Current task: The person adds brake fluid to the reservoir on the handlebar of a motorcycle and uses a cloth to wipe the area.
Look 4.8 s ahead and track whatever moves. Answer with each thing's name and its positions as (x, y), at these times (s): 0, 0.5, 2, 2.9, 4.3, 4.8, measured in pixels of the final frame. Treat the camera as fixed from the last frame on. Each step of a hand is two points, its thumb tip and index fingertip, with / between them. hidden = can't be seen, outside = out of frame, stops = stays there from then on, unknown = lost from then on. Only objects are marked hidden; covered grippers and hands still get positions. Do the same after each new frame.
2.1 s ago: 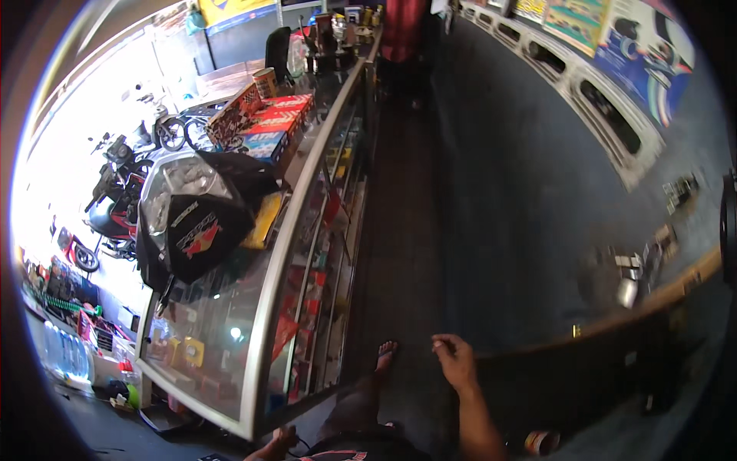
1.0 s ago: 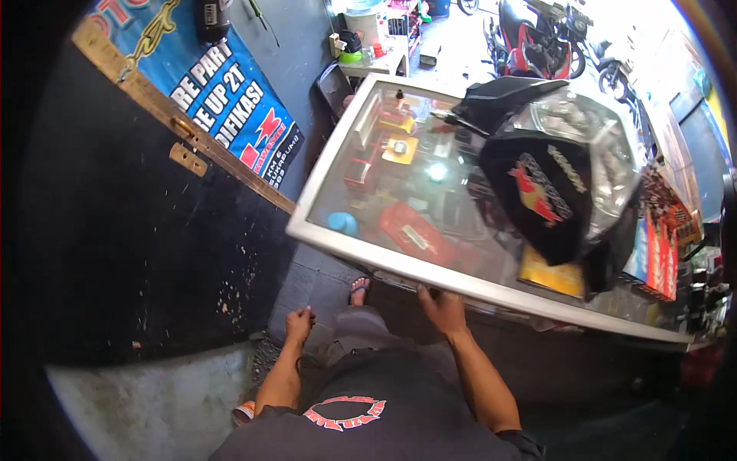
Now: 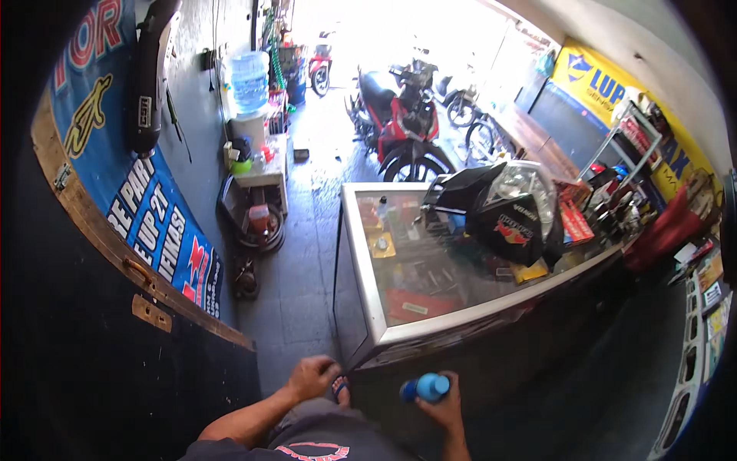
blue brake fluid bottle: (424, 388) outside (321, 85) (415, 78) (425, 74) (424, 74)
light blue bottle cap: (441, 385) (392, 454) (321, 68) (384, 63) stops
left hand: (340, 370)/(337, 368) (400, 458)/(400, 440) (317, 87)/(326, 81) (381, 68)/(383, 77) stops
right hand: (415, 399)/(439, 374) outside/(377, 420) (310, 102)/(321, 96) (405, 93)/(424, 90) (432, 86)/(427, 78) (431, 85)/(427, 78)

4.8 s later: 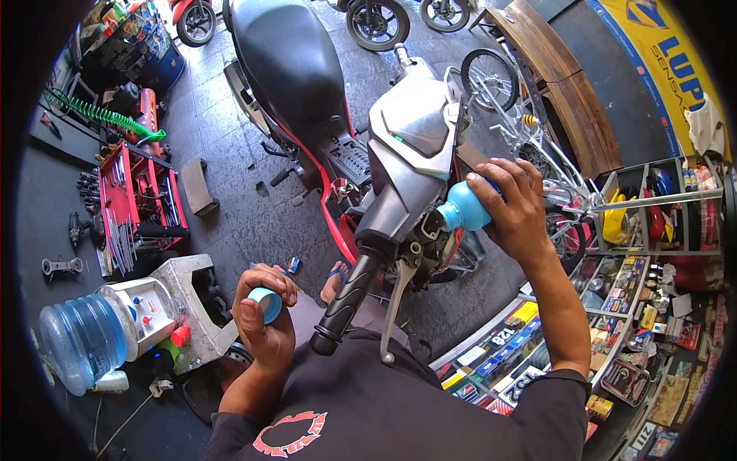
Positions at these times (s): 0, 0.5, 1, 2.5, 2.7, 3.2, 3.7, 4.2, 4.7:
blue brake fluid bottle: (472, 204) (472, 201) hidden (480, 200) (480, 201) (478, 204) (481, 202) (476, 208) (466, 221)
light blue bottle cap: (264, 305) (262, 303) (261, 302) (257, 302) (256, 301) (254, 300) (256, 298) (255, 289) (284, 254)

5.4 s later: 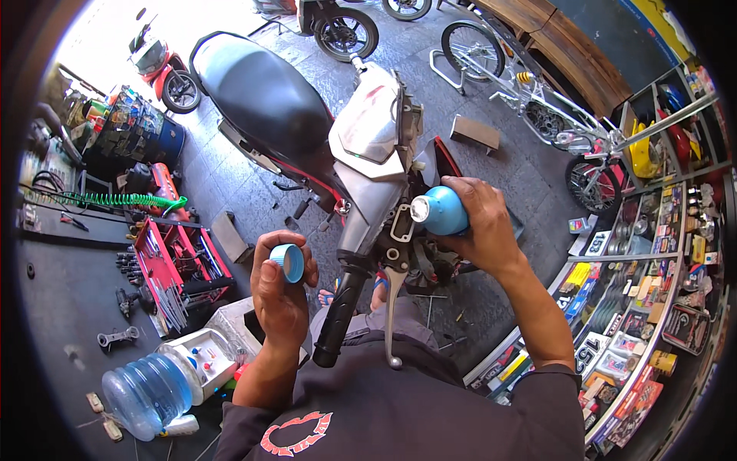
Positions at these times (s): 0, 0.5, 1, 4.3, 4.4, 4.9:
blue brake fluid bottle: (446, 211) (449, 207) (448, 203) outside (427, 458) outside
light blue bottle cap: (288, 263) (287, 264) (279, 270) outside outside outside
left hand: (264, 260)/(296, 238) (268, 263)/(297, 239) (258, 270)/(287, 246) outside outside outside
right hand: (443, 232)/(448, 178) (462, 218)/(446, 177) (463, 210)/(442, 173) (415, 452)/(460, 452) (411, 454)/(456, 449) outside/(436, 453)

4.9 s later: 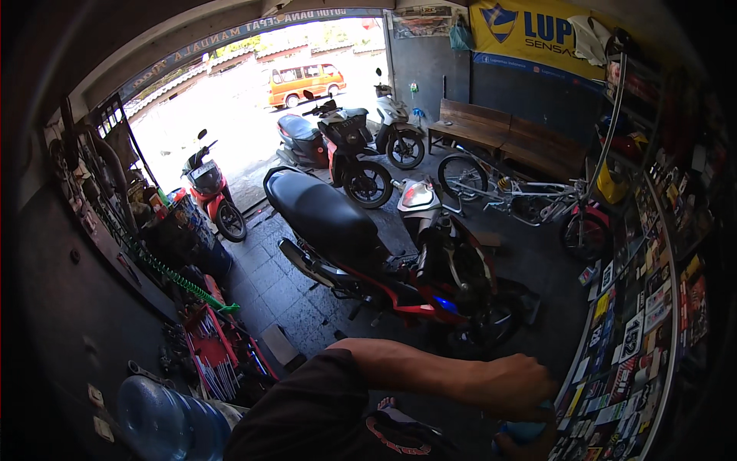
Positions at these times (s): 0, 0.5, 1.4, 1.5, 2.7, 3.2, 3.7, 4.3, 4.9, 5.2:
blue brake fluid bottle: (518, 433) (520, 422) (509, 418) (510, 419) outside (449, 458) hidden hidden hidden hidden
light blue bottle cap: (539, 411) (530, 407) (518, 401) (519, 403) (471, 459) (476, 451) hidden hidden hidden hidden
left hand: (523, 419)/(541, 393) (536, 408)/(526, 386) (429, 308)/(446, 329) (402, 292)/(427, 314) (443, 254)/(449, 268) (444, 252)/(456, 266) (450, 257)/(464, 271) stops
right hand: (496, 438)/(528, 402) (494, 428)/(525, 397) (489, 424)/(519, 399) (492, 426)/(524, 402) (433, 453)/outside (438, 447)/(477, 455) (458, 441)/(489, 442) (469, 413)/(505, 416) (475, 412)/(508, 416) (475, 411)/(507, 417)

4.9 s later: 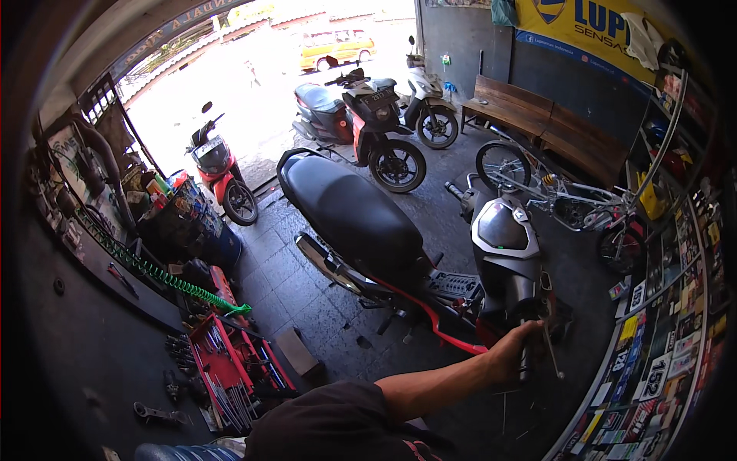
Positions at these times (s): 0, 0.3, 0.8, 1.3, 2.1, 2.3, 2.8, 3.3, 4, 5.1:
motorcycle handlebar with silver cowl and brake lever: (510, 263) (509, 265) (508, 263) (509, 262) (510, 259) (509, 262) (510, 262) (508, 263) (507, 265) (527, 292)
left hand: (540, 322)/(548, 339) (544, 324)/(548, 338) (543, 322)/(552, 333) (543, 323)/(551, 335) (543, 315)/(549, 328) (542, 316)/(550, 329) (545, 316)/(551, 331) (542, 318)/(551, 330) (542, 316)/(550, 330) (512, 301)/(515, 291)

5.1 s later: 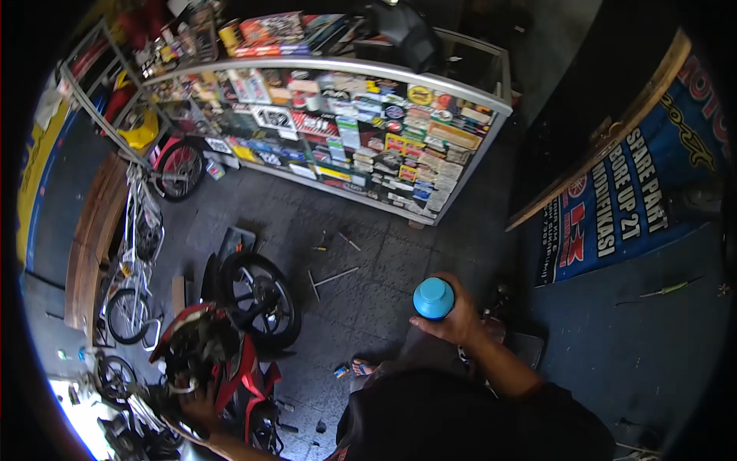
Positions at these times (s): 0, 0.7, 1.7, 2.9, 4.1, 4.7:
blue brake fluid bottle: (434, 301) (561, 133) (472, 92) hidden hidden hidden
light blue bottle cap: (433, 292) (571, 117) (468, 89) hidden hidden hidden
motorcycle handlebar with silver cowl and brake lever: (161, 409) (147, 384) (147, 384) (147, 384) (147, 384) hidden
left hand: (184, 392)/(181, 379) (380, 310)/(385, 317) (551, 59)/(538, 58) outside outside (249, 32)/(250, 38)
right hand: (415, 322)/(432, 280) (556, 129)/(562, 122) (483, 92)/(461, 94) outside outside (245, 47)/(246, 49)

